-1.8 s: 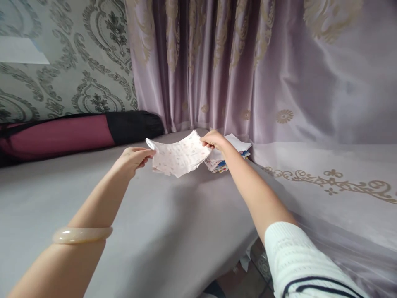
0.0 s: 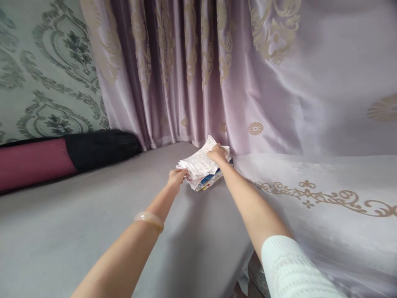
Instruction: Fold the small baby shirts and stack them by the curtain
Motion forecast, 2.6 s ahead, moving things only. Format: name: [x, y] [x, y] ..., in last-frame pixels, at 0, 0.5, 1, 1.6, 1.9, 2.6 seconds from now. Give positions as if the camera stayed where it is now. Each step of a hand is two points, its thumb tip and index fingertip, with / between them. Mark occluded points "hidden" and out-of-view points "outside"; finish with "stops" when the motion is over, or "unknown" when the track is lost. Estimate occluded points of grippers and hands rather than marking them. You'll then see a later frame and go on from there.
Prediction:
left hand: [191, 169]/[188, 172] [149, 192]/[147, 194] [97, 222]/[99, 222] [96, 224]/[100, 221] [96, 223]/[100, 221] [96, 221]/[105, 216]
right hand: [211, 154]/[217, 146] [210, 155]/[219, 148] [217, 153]/[222, 154] [191, 160]/[196, 158] [192, 162]/[196, 157] [145, 192]/[145, 194]

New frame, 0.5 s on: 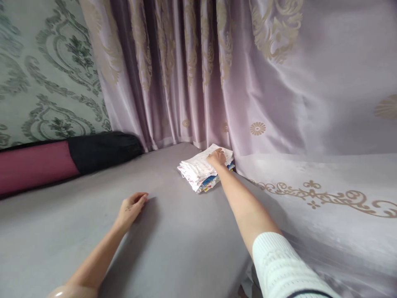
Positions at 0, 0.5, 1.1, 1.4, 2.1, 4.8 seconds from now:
white baby shirt with pink print: [203, 163] [203, 163] [189, 168] stops
left hand: [150, 194]/[149, 196] [100, 224]/[101, 224] [99, 226]/[102, 223] [98, 225]/[102, 223] [98, 223]/[107, 218] outside
right hand: [211, 156]/[221, 149] [218, 154]/[223, 155] [192, 161]/[197, 159] [193, 163]/[198, 158] [147, 194]/[147, 195] [105, 225]/[109, 228]

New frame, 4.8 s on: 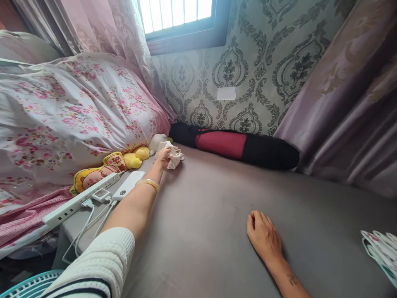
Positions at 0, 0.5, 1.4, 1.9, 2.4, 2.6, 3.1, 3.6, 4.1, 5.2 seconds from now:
cream printed baby shirt with yellow trim: [172, 155] [200, 163] [247, 194] [249, 203] [263, 212] [272, 217] [270, 217] [264, 218] [267, 210] [288, 214]
left hand: [173, 147]/[173, 147] [190, 151]/[196, 151] [243, 169]/[246, 181] [241, 185]/[236, 176] [248, 199]/[259, 187] [261, 207]/[273, 205] [267, 200]/[268, 202] [268, 204]/[263, 208] [253, 184]/[249, 187] [260, 199]/[258, 200]
right hand: [251, 217]/[251, 221] [252, 217]/[250, 221] [263, 211]/[281, 205] [277, 214]/[272, 208] [310, 214]/[299, 206] [320, 215]/[307, 207] [303, 225]/[295, 223] [269, 211]/[266, 203] [301, 203]/[295, 204] [327, 207]/[321, 211]

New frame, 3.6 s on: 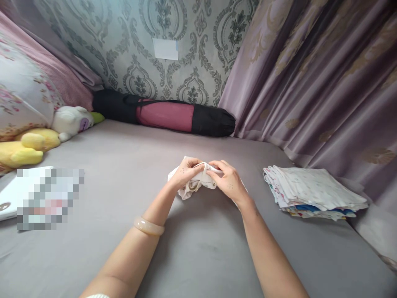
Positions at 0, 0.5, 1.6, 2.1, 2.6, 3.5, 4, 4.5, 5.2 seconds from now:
cream printed baby shirt with yellow trim: [203, 178] [206, 171] [222, 169] [222, 171] [207, 181] [208, 165] [192, 177] [198, 150] [204, 170]
left hand: [208, 165]/[205, 170] [195, 151]/[194, 154] [203, 163]/[203, 164] [205, 163]/[202, 159] [182, 156]/[180, 152] [148, 102]/[150, 105] [168, 125]/[162, 126] [167, 115]/[161, 116] [177, 130]/[172, 131]
right hand: [209, 171]/[207, 165] [231, 159]/[228, 160] [247, 157]/[244, 161] [242, 158]/[239, 162] [245, 160]/[240, 160] [261, 132]/[250, 131] [243, 127]/[237, 132] [234, 123]/[231, 128] [234, 135]/[229, 137]

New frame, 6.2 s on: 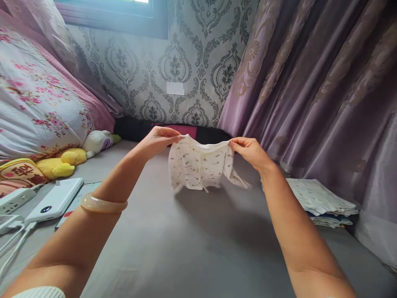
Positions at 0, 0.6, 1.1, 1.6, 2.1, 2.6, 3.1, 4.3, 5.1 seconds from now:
cream printed baby shirt with yellow trim: [202, 166] [202, 164] [198, 170] [192, 197] [194, 213] [193, 216] [193, 216] [192, 196] [193, 192]
left hand: [185, 136]/[183, 138] [179, 132]/[181, 134] [175, 138]/[177, 134] [160, 145]/[166, 140] [181, 172]/[181, 175] [185, 179]/[185, 180] [186, 177]/[187, 178] [185, 168]/[188, 168] [205, 187]/[208, 186]
right hand: [228, 142]/[225, 144] [228, 137]/[224, 141] [232, 144]/[232, 145] [243, 154]/[239, 156] [217, 176]/[216, 179] [215, 183]/[211, 183] [211, 180]/[208, 182] [211, 171]/[207, 171] [228, 185]/[227, 187]

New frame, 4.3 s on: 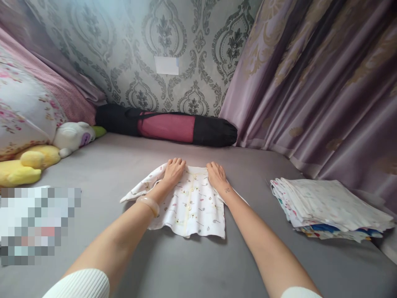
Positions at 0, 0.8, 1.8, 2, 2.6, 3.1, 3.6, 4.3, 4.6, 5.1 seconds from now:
left hand: [182, 167]/[184, 167] [205, 192]/[208, 191] [222, 239]/[220, 238] [224, 237]/[220, 238] [222, 237]/[219, 239] [230, 232]/[227, 234] [225, 231]/[225, 234] [155, 201]/[152, 197] [157, 205]/[155, 205] [153, 205]/[151, 201]
right hand: [213, 170]/[207, 170] [232, 188]/[231, 189] [250, 184]/[246, 183] [250, 184]/[247, 184] [230, 194]/[221, 192] [229, 188]/[223, 191] [222, 192]/[214, 186] [197, 208]/[200, 192] stops

